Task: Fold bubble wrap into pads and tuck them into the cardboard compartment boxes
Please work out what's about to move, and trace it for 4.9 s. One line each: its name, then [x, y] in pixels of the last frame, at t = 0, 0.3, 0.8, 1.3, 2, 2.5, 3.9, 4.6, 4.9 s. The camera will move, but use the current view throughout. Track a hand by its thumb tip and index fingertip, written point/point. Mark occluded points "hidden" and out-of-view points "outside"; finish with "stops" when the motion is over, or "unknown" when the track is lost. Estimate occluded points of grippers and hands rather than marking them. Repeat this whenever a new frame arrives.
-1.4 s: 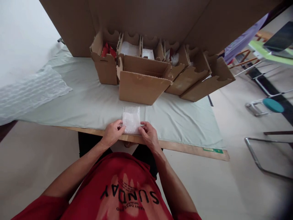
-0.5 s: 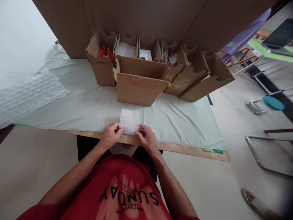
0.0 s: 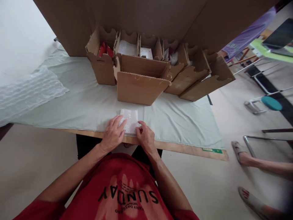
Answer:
small bubble wrap piece: [130, 122] [130, 122] [129, 124] [131, 123] [130, 128] hidden hidden hidden hidden
left hand: [123, 129]/[126, 121] [125, 134]/[131, 127] [123, 126]/[125, 128] [125, 121]/[126, 117] [127, 125]/[128, 124] [139, 117]/[139, 115] [131, 95]/[136, 95] [123, 92]/[118, 84] [123, 85]/[123, 85]
right hand: [138, 128]/[137, 122] [137, 135]/[135, 125] [132, 135]/[130, 131] [136, 125]/[136, 121] [135, 129]/[135, 126] [142, 124]/[143, 127] [146, 82]/[147, 81] [161, 102]/[164, 93] [165, 85]/[162, 83]

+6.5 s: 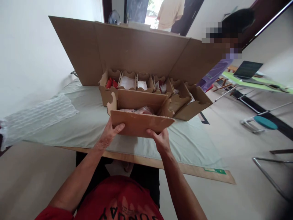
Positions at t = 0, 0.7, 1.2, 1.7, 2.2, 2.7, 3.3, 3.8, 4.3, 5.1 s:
cardboard box with mixed packets: [140, 116] [137, 119] [92, 122] [74, 116] [79, 87] [87, 85] [84, 83] stops
cardboard box with red packets: [109, 87] [109, 87] [109, 87] [109, 87] [109, 87] [109, 87] [110, 87] [103, 86] stops
cardboard box with white pads: [128, 81] [128, 81] [128, 81] [128, 81] [128, 81] [128, 81] [128, 81] [128, 81] [128, 81] [123, 88]
left hand: [122, 122]/[120, 112] [122, 130]/[117, 118] [88, 142]/[78, 135] unknown
right hand: [145, 127]/[149, 119] [143, 132]/[145, 124] [108, 125]/[109, 114] [94, 118]/[99, 106] [110, 126]/[110, 120] [113, 129]/[111, 125] [113, 106]/[117, 96] [106, 105]/[112, 95] [108, 108]/[111, 98] [123, 105]/[129, 96]

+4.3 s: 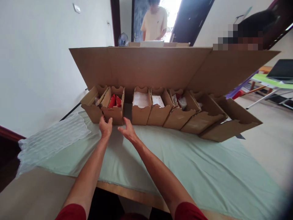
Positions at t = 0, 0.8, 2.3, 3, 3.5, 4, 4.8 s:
cardboard box with white pads: [141, 106] [136, 107] [130, 108] stops
cardboard box with white cards: [159, 107] [159, 107] [155, 110] [148, 109] stops
cardboard box with red-and-white sachets: [180, 109] [180, 109] [180, 109] [180, 109] [179, 111] [173, 111] [168, 110]
cardboard box with clear packets: [203, 114] [203, 114] [203, 114] [203, 114] [203, 114] [203, 114] [191, 112]
left hand: [110, 119]/[106, 115] [133, 123]/[128, 114] [144, 110]/[147, 113] [154, 131]/[153, 121] [175, 115]/[175, 113] [172, 118]/[171, 111] [192, 117]/[190, 116]
right hand: [119, 128]/[122, 117] [136, 125]/[142, 115] [155, 127]/[159, 118] [169, 128]/[167, 124] [179, 131]/[181, 126] [177, 132]/[179, 126] [193, 135]/[196, 129]

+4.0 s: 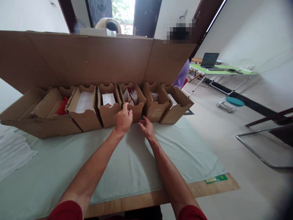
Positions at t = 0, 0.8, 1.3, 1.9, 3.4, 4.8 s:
cardboard box with clear packets: [155, 103] [149, 101] [147, 102] stops
cardboard box with white packets: [176, 105] [176, 105] [174, 104] [167, 102] [157, 111] [157, 111]
left hand: [130, 111]/[128, 104] [146, 106]/[146, 105] [125, 141]/[127, 136] [48, 160]/[45, 154] outside outside
right hand: [139, 123]/[142, 116] [152, 121]/[155, 115] [174, 114]/[175, 109] [164, 114]/[166, 110] outside outside

